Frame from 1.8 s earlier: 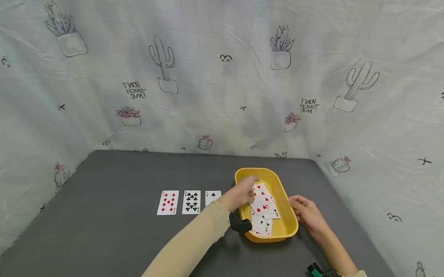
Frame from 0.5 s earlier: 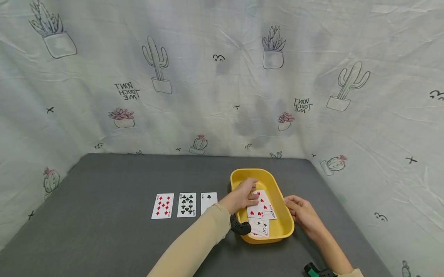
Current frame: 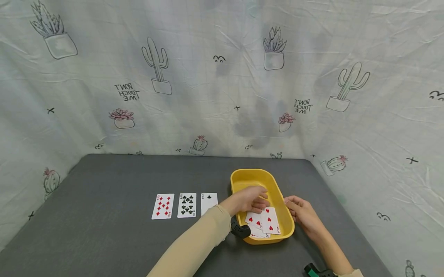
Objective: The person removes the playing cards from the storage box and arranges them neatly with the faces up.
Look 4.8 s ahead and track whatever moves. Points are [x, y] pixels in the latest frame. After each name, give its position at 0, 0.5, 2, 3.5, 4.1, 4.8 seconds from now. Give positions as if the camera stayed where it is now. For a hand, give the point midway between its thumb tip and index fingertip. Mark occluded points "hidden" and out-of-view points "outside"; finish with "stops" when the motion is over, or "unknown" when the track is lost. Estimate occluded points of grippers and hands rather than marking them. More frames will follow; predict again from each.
left hand: [266, 195] [258, 196] [264, 204] [257, 203] [261, 205] [261, 203]

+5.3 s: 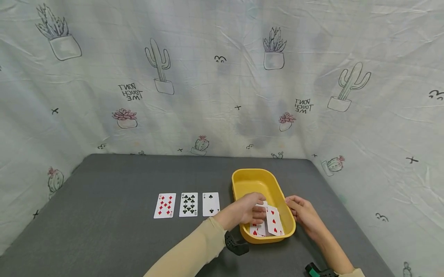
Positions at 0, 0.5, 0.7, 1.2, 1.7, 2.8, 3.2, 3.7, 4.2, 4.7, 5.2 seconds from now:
ace of clubs playing card: hidden hidden [272, 217] [270, 212] [266, 204] [154, 194] [139, 198] [139, 201] [139, 206] stops
three of hearts playing card: [274, 221] [274, 221] [277, 221] [278, 219] [264, 217] stops
left hand: [263, 204] [268, 211] [270, 216] [269, 210] [261, 200] [146, 191] [131, 194] [131, 197] [130, 203] stops

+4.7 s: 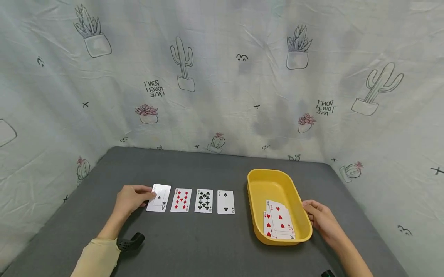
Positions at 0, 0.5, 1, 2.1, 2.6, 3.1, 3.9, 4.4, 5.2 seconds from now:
three of hearts playing card: [280, 218] [280, 218] [280, 218] [280, 218] [280, 218] [280, 218] [280, 220] [285, 222] [289, 224]
left hand: [149, 194] [148, 195] [148, 195] [147, 188] [216, 196] [266, 196] [271, 202] [275, 205] [285, 222]

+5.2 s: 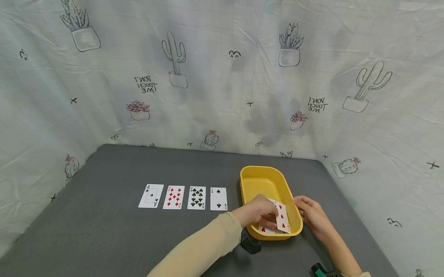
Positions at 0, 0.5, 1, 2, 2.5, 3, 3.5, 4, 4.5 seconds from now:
three of hearts playing card: [282, 217] [283, 205] [281, 201] [141, 182] [129, 191] [128, 192] stops
left hand: [278, 216] [276, 205] [274, 199] [132, 178] [118, 188] [119, 189] [117, 191] stops

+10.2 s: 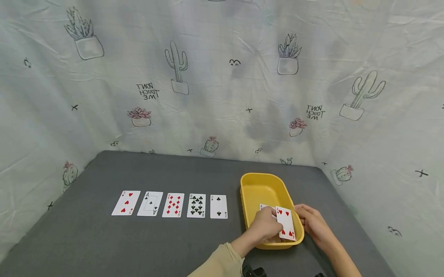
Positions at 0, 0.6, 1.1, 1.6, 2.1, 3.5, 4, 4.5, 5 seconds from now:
four of hearts playing card: [285, 223] [257, 205] [166, 190] [114, 192] [103, 195] [102, 200] [102, 201] stops
left hand: [281, 226] [247, 207] [156, 193] [102, 194] [89, 197] [86, 201] [84, 202] [114, 195] [212, 215]

